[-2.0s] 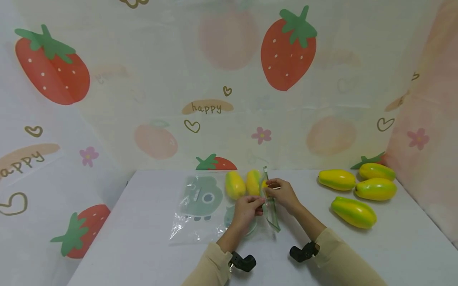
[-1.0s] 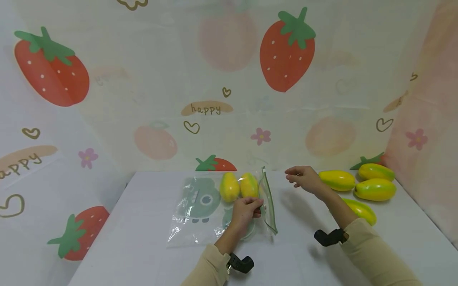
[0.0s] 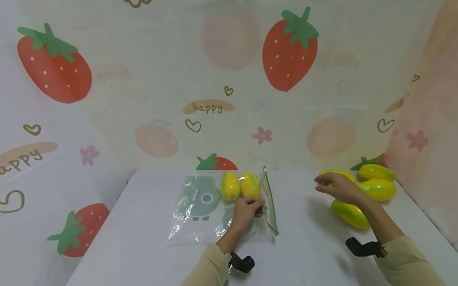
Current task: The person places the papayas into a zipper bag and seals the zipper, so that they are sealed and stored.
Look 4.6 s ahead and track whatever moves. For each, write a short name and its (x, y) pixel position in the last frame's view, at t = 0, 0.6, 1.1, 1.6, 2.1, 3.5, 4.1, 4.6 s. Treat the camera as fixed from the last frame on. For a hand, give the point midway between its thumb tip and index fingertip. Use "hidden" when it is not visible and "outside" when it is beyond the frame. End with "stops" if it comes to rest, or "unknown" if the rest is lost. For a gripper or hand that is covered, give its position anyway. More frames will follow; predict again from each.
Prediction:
yellow-green papaya: (352, 214) (352, 214) (352, 214) (352, 214) (353, 213) (354, 216) (352, 217) (340, 211)
right hand: (305, 183) (316, 188) (327, 193) (338, 194) (339, 196) (341, 208) (339, 209) (329, 203)

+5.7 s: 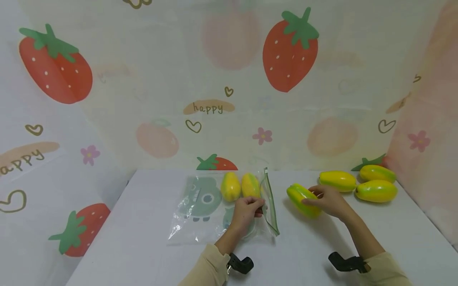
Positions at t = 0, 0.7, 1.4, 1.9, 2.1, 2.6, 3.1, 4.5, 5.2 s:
yellow-green papaya: (230, 188) (230, 188) (228, 188) (221, 189) (219, 190) (218, 189) (214, 189) (209, 190) (209, 190)
yellow-green papaya: (251, 187) (251, 187) (249, 188) (241, 189) (240, 189) (239, 189) (235, 190) (230, 191) (230, 191)
yellow-green papaya: (305, 200) (287, 197) (277, 196) (269, 195) (266, 193) (261, 190) (255, 187) (250, 188) (250, 188)
right hand: (296, 193) (280, 190) (270, 189) (263, 186) (263, 184) (262, 187) (259, 186) (281, 176) (302, 173)

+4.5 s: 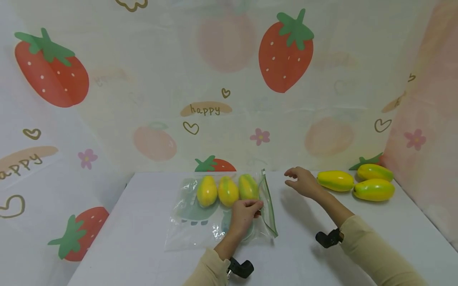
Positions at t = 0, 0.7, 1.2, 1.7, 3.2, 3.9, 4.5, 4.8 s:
yellow-green papaya: (336, 180) (336, 180) (336, 180) (333, 181) (333, 181) (333, 181) (331, 182) (324, 179)
right hand: (279, 176) (300, 173) (311, 171) (317, 173) (324, 176) (324, 176) (323, 176) (319, 174)

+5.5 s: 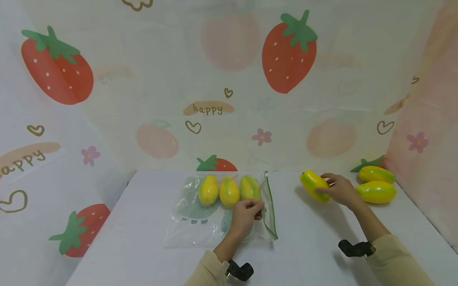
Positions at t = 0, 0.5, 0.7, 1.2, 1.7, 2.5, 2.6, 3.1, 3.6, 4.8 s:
yellow-green papaya: (208, 191) (208, 191) (208, 191) (208, 191) (208, 191) (206, 191) (207, 191) (203, 191) (197, 192) (187, 193)
yellow-green papaya: (229, 191) (229, 191) (229, 191) (229, 191) (229, 191) (227, 192) (227, 192) (223, 193) (217, 194) (208, 195)
yellow-green papaya: (250, 189) (250, 189) (250, 189) (250, 189) (250, 189) (248, 189) (248, 189) (244, 190) (238, 191) (228, 191)
yellow-green papaya: (315, 186) (305, 191) (301, 191) (293, 194) (284, 198) (275, 199) (275, 199) (269, 198) (260, 192) (250, 191)
right hand: (308, 181) (299, 185) (295, 186) (287, 188) (279, 192) (269, 191) (269, 190) (264, 190) (261, 189) (258, 191)

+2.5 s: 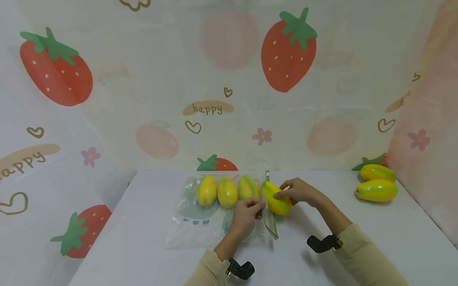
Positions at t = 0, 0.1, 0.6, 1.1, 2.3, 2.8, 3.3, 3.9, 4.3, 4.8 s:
yellow-green papaya: (207, 191) (207, 191) (203, 191) (197, 192) (188, 193) stops
yellow-green papaya: (228, 192) (228, 192) (223, 193) (218, 194) (208, 195) stops
yellow-green papaya: (248, 189) (249, 189) (244, 190) (238, 190) (229, 191) stops
yellow-green papaya: (276, 199) (276, 198) (269, 198) (261, 191) (250, 190) stops
right hand: (270, 190) (270, 190) (265, 190) (262, 188) (258, 190) (265, 187) (275, 182) (290, 177) (303, 175) (323, 175)

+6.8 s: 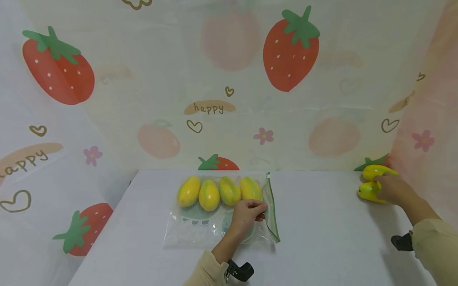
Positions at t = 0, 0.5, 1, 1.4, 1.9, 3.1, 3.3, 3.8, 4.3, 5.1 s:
yellow-green papaya: (375, 192) (375, 192) (375, 192) (375, 191) (369, 190) (335, 193) (329, 193) (315, 196) (299, 202) (284, 217)
right hand: (364, 187) (366, 188) (368, 189) (369, 190) (361, 190) (326, 188) (321, 189) (307, 191) (292, 196) (272, 208)

